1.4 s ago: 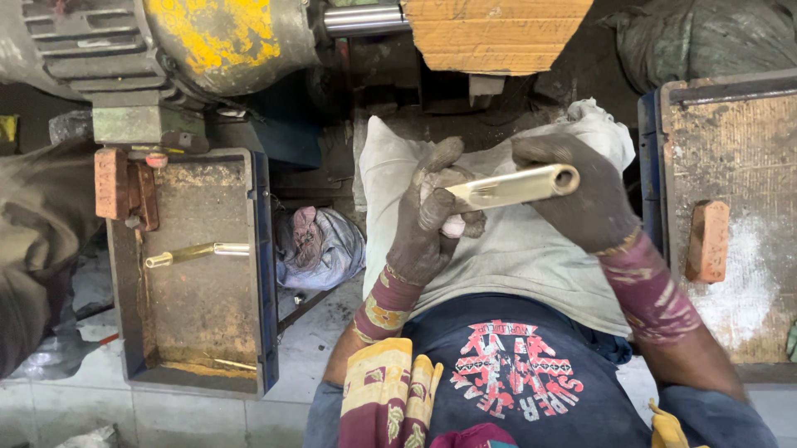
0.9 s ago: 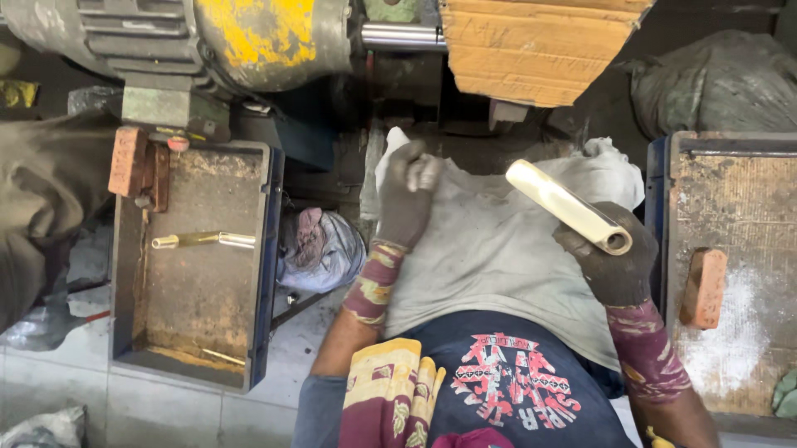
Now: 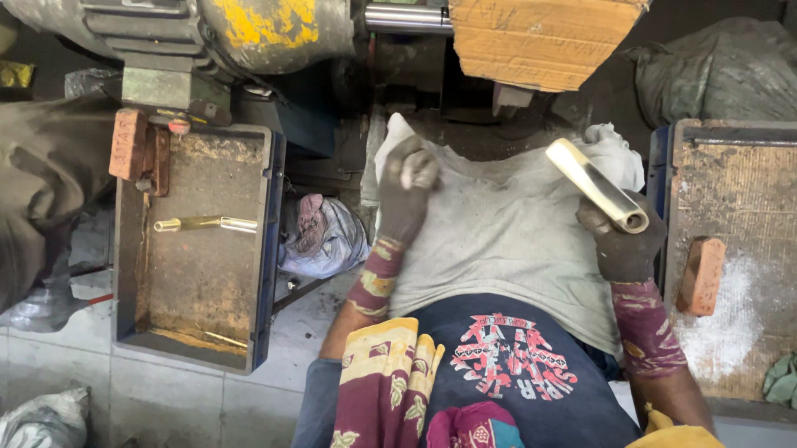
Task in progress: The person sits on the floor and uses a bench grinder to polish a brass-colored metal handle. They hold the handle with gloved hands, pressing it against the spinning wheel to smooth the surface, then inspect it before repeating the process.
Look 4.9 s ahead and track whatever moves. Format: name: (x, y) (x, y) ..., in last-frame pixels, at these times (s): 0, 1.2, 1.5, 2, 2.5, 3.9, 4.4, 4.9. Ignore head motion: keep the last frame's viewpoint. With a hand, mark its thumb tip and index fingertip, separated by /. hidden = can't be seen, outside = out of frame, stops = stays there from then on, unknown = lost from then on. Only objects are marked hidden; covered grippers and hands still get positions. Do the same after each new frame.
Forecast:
brass lever handle: (596, 185) (538, 153) (527, 156) (520, 154) (518, 149) (531, 151) (540, 155) (528, 155)
left hand: (430, 166)/(420, 142) (482, 101)/(527, 125) (476, 109)/(520, 120) (471, 110)/(507, 126) (468, 111)/(477, 144) (483, 112)/(506, 120) (497, 121)/(509, 125) (483, 125)/(498, 149)
right hand: (584, 210)/(600, 199) (529, 174)/(539, 169) (516, 176)/(523, 172) (507, 171)/(515, 170) (503, 165)/(505, 164) (517, 168)/(518, 164) (521, 164)/(526, 161) (513, 160)/(515, 149)

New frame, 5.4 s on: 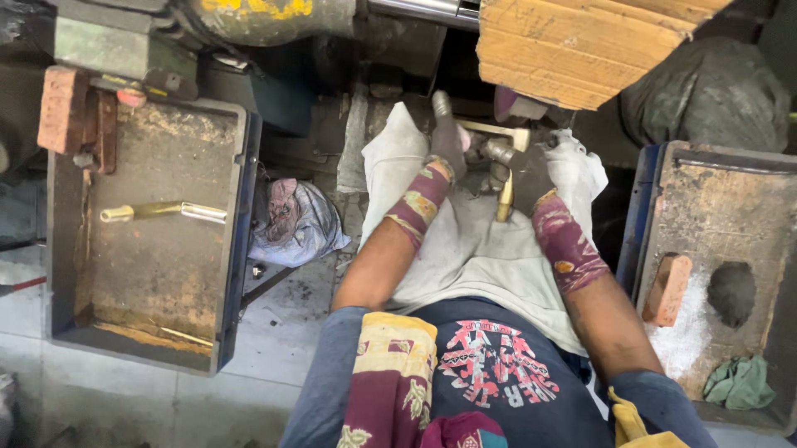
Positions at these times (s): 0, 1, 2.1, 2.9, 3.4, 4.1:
brass lever handle: (501, 133) (516, 211) (517, 210) (507, 181) (503, 152) (500, 154)
small pink rag: (463, 138) (508, 169) (511, 170) (491, 162) (486, 140) (485, 143)
left hand: (430, 102)/(457, 124) (514, 107)/(571, 143) (513, 107)/(569, 146) (475, 105)/(521, 144) (464, 95)/(504, 119) (486, 109)/(497, 102)
right hand: (489, 154)/(487, 160) (455, 270)/(462, 251) (458, 269)/(464, 248) (471, 228)/(468, 219) (477, 167)/(475, 166) (479, 152)/(478, 156)

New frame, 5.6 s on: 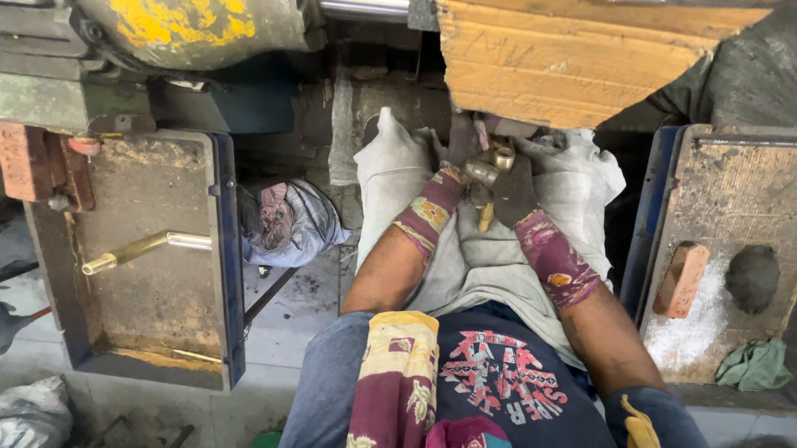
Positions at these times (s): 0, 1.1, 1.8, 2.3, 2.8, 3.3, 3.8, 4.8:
brass lever handle: (501, 152) (495, 148) (489, 228) (509, 268) (513, 270) (513, 274) (513, 271) (521, 271)
small pink rag: (482, 134) (478, 131) (469, 191) (494, 235) (500, 237) (503, 237) (505, 233) (510, 231)
left hand: (461, 95)/(491, 91) (449, 93)/(480, 84) (444, 151)/(518, 142) (475, 184)/(560, 187) (489, 184)/(565, 196) (498, 185)/(566, 204) (504, 180)/(572, 200) (509, 178)/(561, 221)
right hand: (474, 167)/(472, 167) (469, 163)/(469, 171) (450, 294)/(448, 272) (459, 323)/(460, 300) (460, 328)/(460, 303) (461, 328)/(459, 306) (460, 326)/(458, 304) (465, 333)/(464, 308)

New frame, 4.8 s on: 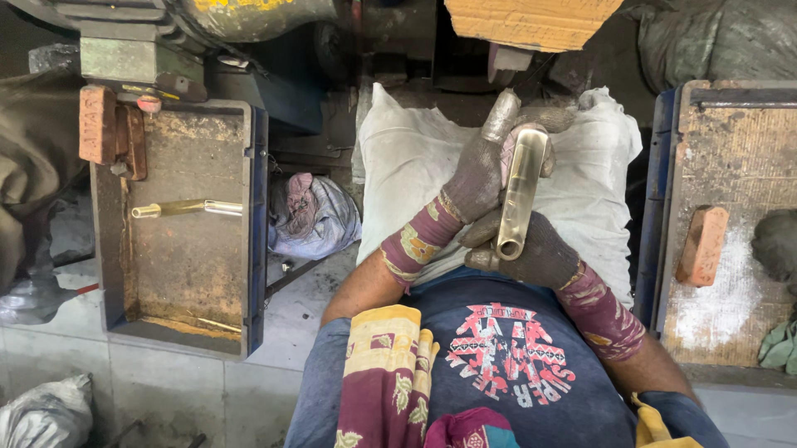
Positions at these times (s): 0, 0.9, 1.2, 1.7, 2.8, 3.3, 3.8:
brass lever handle: (521, 193) (522, 193) (536, 148) (530, 133) (543, 171) (559, 182) (564, 183)
small pink rag: (508, 152) (507, 155) (499, 133) (504, 122) (477, 173) (485, 188) (503, 189)
left hand: (503, 98)/(553, 140) (495, 103)/(550, 124) (469, 79)/(534, 102) (475, 79)/(517, 106) (443, 120)/(521, 132) (459, 137)/(529, 147) (500, 137)/(534, 150)
right hand: (471, 265)/(470, 241) (484, 262)/(482, 235) (517, 196)/(515, 180) (512, 159)/(507, 146) (543, 211)/(551, 165) (561, 215)/(574, 172) (570, 210)/(576, 177)

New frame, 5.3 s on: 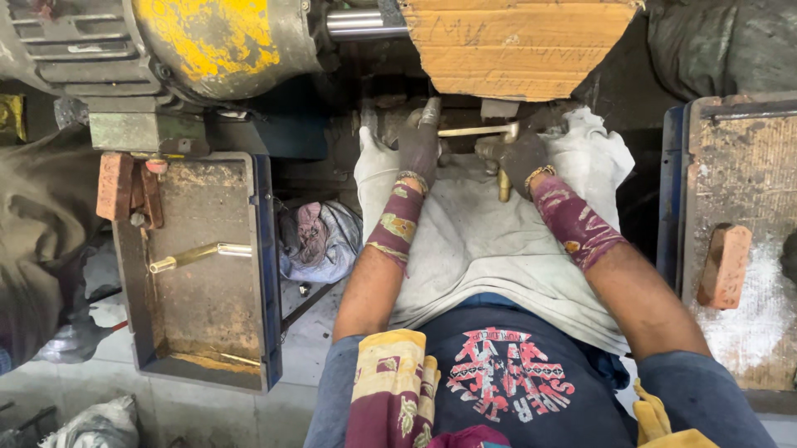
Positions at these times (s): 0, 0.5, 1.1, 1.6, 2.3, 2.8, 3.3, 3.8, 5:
brass lever handle: (483, 131) (476, 130) (478, 134) (480, 132) (500, 211) (499, 247) (505, 240) (502, 237) (561, 285)
small pink rag: hidden (437, 147) (437, 148) (439, 146) (439, 234) (433, 267) (441, 265) (442, 246) hidden
left hand: (435, 98)/(442, 117) (426, 98)/(437, 117) (426, 100)/(433, 119) (428, 103)/(436, 114) (422, 183)/(449, 170) (413, 227)/(440, 201) (426, 220)/(450, 200) (429, 194)/(447, 182) (493, 258)/(482, 223)
right hand: (480, 147)/(482, 149) (477, 147)/(478, 148) (481, 147)/(483, 146) (482, 147)/(484, 147) (518, 211)/(517, 183) (514, 238)/(515, 209) (529, 249)/(521, 203) (529, 242)/(525, 212) (502, 241)/(520, 199)

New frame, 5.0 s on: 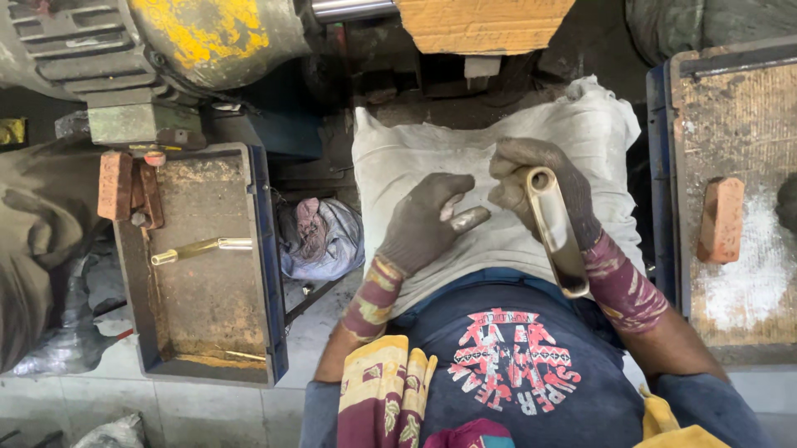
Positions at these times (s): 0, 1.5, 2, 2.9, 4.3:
brass lever handle: (555, 231) (495, 211) (497, 175) (493, 123) (488, 129)
left hand: (487, 218)/(474, 184) (474, 180)/(472, 166) (475, 150)/(476, 128) (472, 114)/(464, 112) (475, 115)/(471, 108)
right hand: (494, 195)/(509, 149) (487, 172)/(491, 152) (483, 158)/(484, 147) (470, 143)/(466, 133) (479, 143)/(479, 125)

